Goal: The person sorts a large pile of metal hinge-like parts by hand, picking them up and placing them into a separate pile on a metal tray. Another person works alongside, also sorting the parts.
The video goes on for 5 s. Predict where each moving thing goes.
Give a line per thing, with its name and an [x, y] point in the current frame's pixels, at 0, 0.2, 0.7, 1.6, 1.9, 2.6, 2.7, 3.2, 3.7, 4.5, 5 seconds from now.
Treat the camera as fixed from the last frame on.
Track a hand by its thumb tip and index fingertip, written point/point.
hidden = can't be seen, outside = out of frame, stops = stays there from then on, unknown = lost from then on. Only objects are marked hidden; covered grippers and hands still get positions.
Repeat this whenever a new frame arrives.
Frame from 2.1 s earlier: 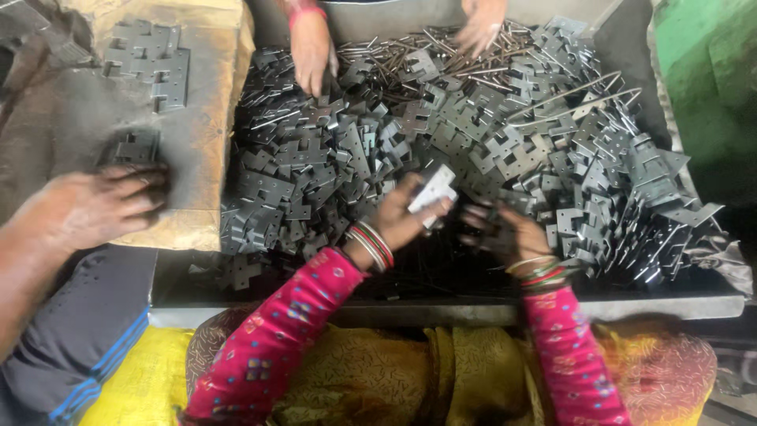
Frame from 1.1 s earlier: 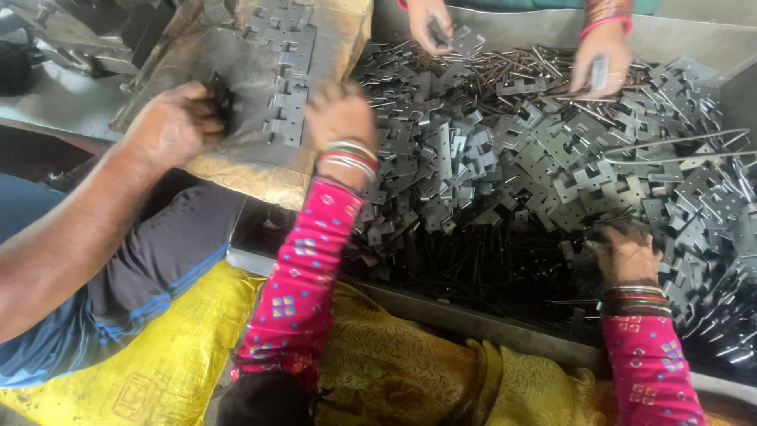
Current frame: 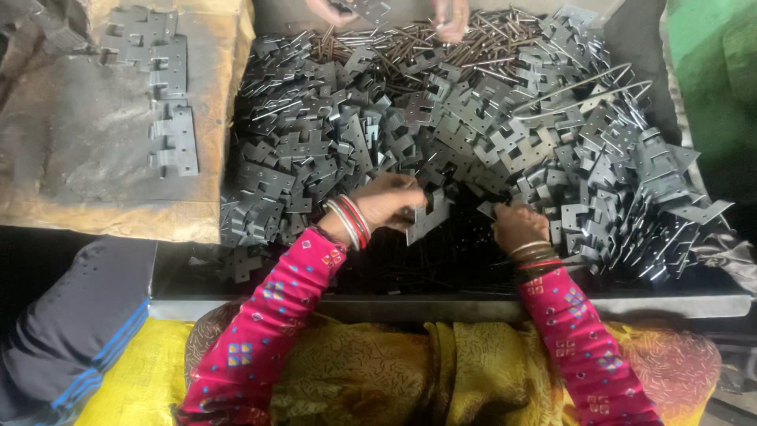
notched steel hinge leaf: [428, 217] [422, 203] [457, 196] [161, 125] [151, 123] [128, 153] [128, 153] [128, 153] hidden hidden hidden
steel hinge leaf with pin: [490, 211] [516, 202] [534, 232] [164, 125] [154, 122] [133, 151] [133, 151] [133, 151] hidden hidden hidden
steel hinge leaf with pin: hidden hidden hidden hidden hidden [565, 189] [547, 210] [487, 196] [489, 200] [522, 224] [387, 135]
notched steel hinge leaf: hidden hidden hidden hidden hidden hidden hidden [425, 168] [427, 172] [474, 195] [380, 141]
left hand: [426, 200]/[421, 198] [417, 190]/[428, 196] [444, 210]/[444, 182] [134, 118]/[128, 101] [169, 141]/[156, 139] [402, 189]/[402, 182] [406, 193]/[405, 183] [410, 158]/[422, 167] [406, 164]/[408, 155] [465, 210]/[452, 188] [370, 166]/[368, 138]
right hand: [494, 222]/[502, 211] [503, 209]/[516, 199] [540, 198]/[529, 194] [494, 213]/[513, 202] [492, 212]/[510, 203] [610, 183]/[575, 180] [562, 177]/[549, 177] [494, 206]/[501, 202] [495, 207]/[498, 202] [519, 200]/[497, 193] [558, 190]/[590, 182]

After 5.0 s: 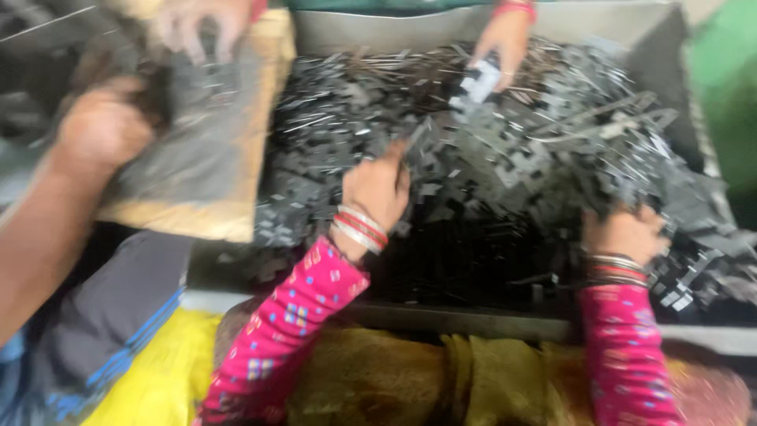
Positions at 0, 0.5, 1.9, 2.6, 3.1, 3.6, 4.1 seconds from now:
steel hinge leaf with pin: [420, 142] [194, 135] [210, 136] [210, 136] hidden hidden hidden
notched steel hinge leaf: [418, 144] [179, 139] [211, 143] [211, 143] hidden hidden hidden
notched steel hinge leaf: hidden hidden [449, 232] [446, 172] [432, 161] [226, 108] [216, 151]
steel hinge leaf with pin: hidden hidden [498, 224] [559, 219] [432, 159] [229, 106] [221, 145]
steel hinge leaf with pin: hidden hidden hidden hidden hidden [585, 230] [595, 241]
left hand: [397, 173]/[397, 146] [206, 133]/[179, 117] [440, 213]/[446, 195] [426, 200]/[442, 167] [392, 191]/[391, 175] [237, 130]/[217, 127] [401, 247]/[400, 248]
right hand: [582, 211]/[616, 206] [574, 214]/[581, 214] [500, 234]/[503, 217] [563, 193]/[552, 199] [485, 227]/[490, 221] [574, 244]/[607, 253] [634, 236]/[601, 230]

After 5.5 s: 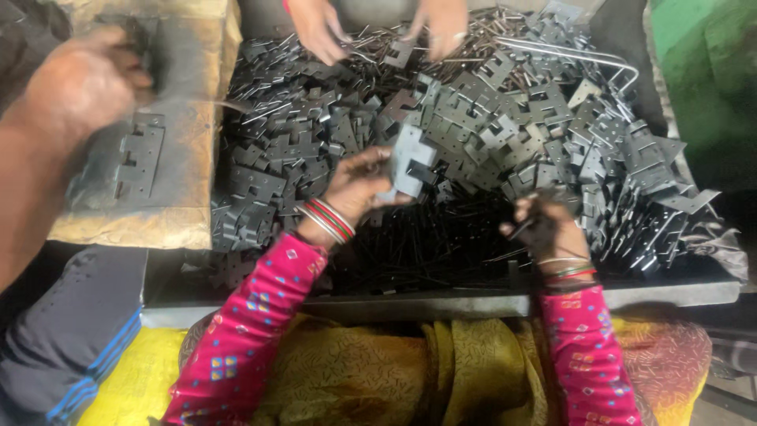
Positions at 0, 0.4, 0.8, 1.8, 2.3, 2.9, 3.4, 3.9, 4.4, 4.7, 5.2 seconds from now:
steel hinge leaf with pin: [538, 221] [445, 201] [158, 96] [151, 152] [151, 152] [151, 152] [151, 152] [151, 152] hidden hidden hidden
notched steel hinge leaf: [410, 162] [444, 195] [150, 100] [150, 161] [150, 161] [150, 161] [150, 161] [150, 161] hidden hidden hidden
steel hinge leaf with pin: hidden hidden hidden [556, 221] [554, 224] [528, 187] [507, 211] [480, 218] [512, 241] [459, 211] [264, 106]
notched steel hinge leaf: hidden hidden hidden hidden hidden hidden hidden [453, 210] [426, 181] [451, 206] [262, 108]
left hand: [394, 182]/[399, 156] [428, 219]/[428, 194] [145, 126]/[141, 124] [352, 218]/[349, 219] [341, 210]/[341, 213] [385, 217]/[385, 216] [415, 250]/[415, 248] [439, 214]/[434, 213] [434, 187]/[428, 173] [442, 231]/[445, 209] [274, 142]/[266, 133]
right hand: [543, 197]/[532, 194] [464, 221]/[459, 206] [528, 222]/[554, 223] [553, 223]/[559, 220] [580, 218]/[585, 217] [569, 184]/[562, 183] [493, 206]/[493, 206] [477, 229]/[479, 222] [516, 206]/[503, 204] [464, 227]/[468, 210] [522, 219]/[532, 212]

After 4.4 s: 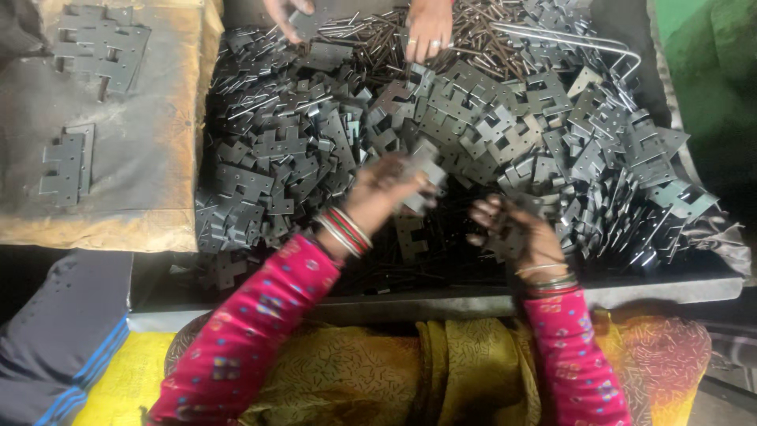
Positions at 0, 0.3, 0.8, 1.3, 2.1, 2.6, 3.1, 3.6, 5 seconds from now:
steel hinge leaf with pin: [509, 237] [455, 205] [252, 98] [125, 141] stops
notched steel hinge leaf: [420, 175] [446, 201] [249, 100] [118, 151] stops
steel hinge leaf with pin: hidden hidden [535, 211] [518, 195] [457, 231] [568, 192] [466, 197] [135, 75] [85, 158]
notched steel hinge leaf: hidden hidden hidden hidden hidden [414, 149] [460, 197] [129, 80] [71, 166]
left hand: [426, 182]/[422, 167] [436, 227]/[440, 204] [262, 136]/[253, 126] [205, 113]/[190, 93] [419, 252]/[421, 251] [397, 167]/[403, 130] [451, 232]/[442, 204] [114, 120]/[107, 99] [374, 245]/[372, 241]
right hand: [512, 201]/[500, 199] [459, 223]/[464, 204] [520, 213]/[530, 206] [552, 206]/[552, 198] [472, 238]/[468, 226] [544, 199]/[540, 199] [470, 212]/[464, 203] [480, 233]/[505, 224] [487, 220]/[484, 212]

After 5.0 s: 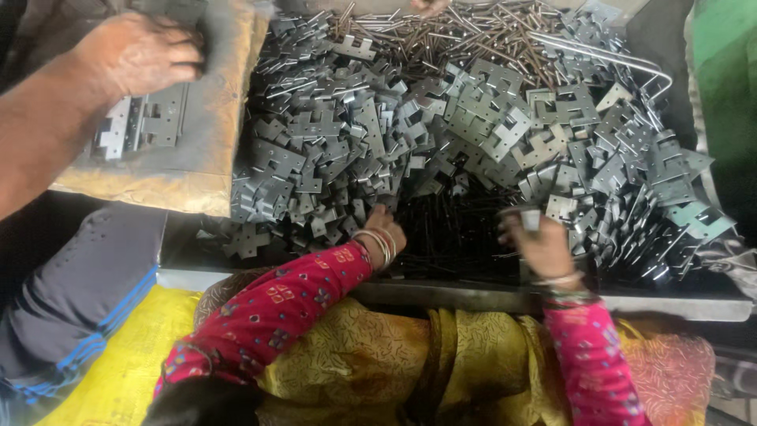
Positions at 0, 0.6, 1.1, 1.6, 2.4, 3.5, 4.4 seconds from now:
steel hinge leaf with pin: [526, 220] [469, 214] [523, 226] [452, 191] [331, 75] [299, 97] [323, 96]
notched steel hinge leaf: hidden [411, 216] [416, 180] [435, 201] [329, 80] [296, 101] [320, 100]
left hand: [390, 237]/[388, 233] [418, 188]/[413, 179] [421, 162]/[428, 155] [426, 190]/[436, 186] [309, 115]/[304, 90] [284, 124]/[282, 94] [304, 127]/[304, 90]
right hand: [510, 223]/[507, 214] [471, 228]/[477, 214] [528, 211]/[516, 202] [491, 223]/[494, 194] [507, 256]/[535, 243] [437, 268]/[438, 253] [489, 212]/[480, 197]

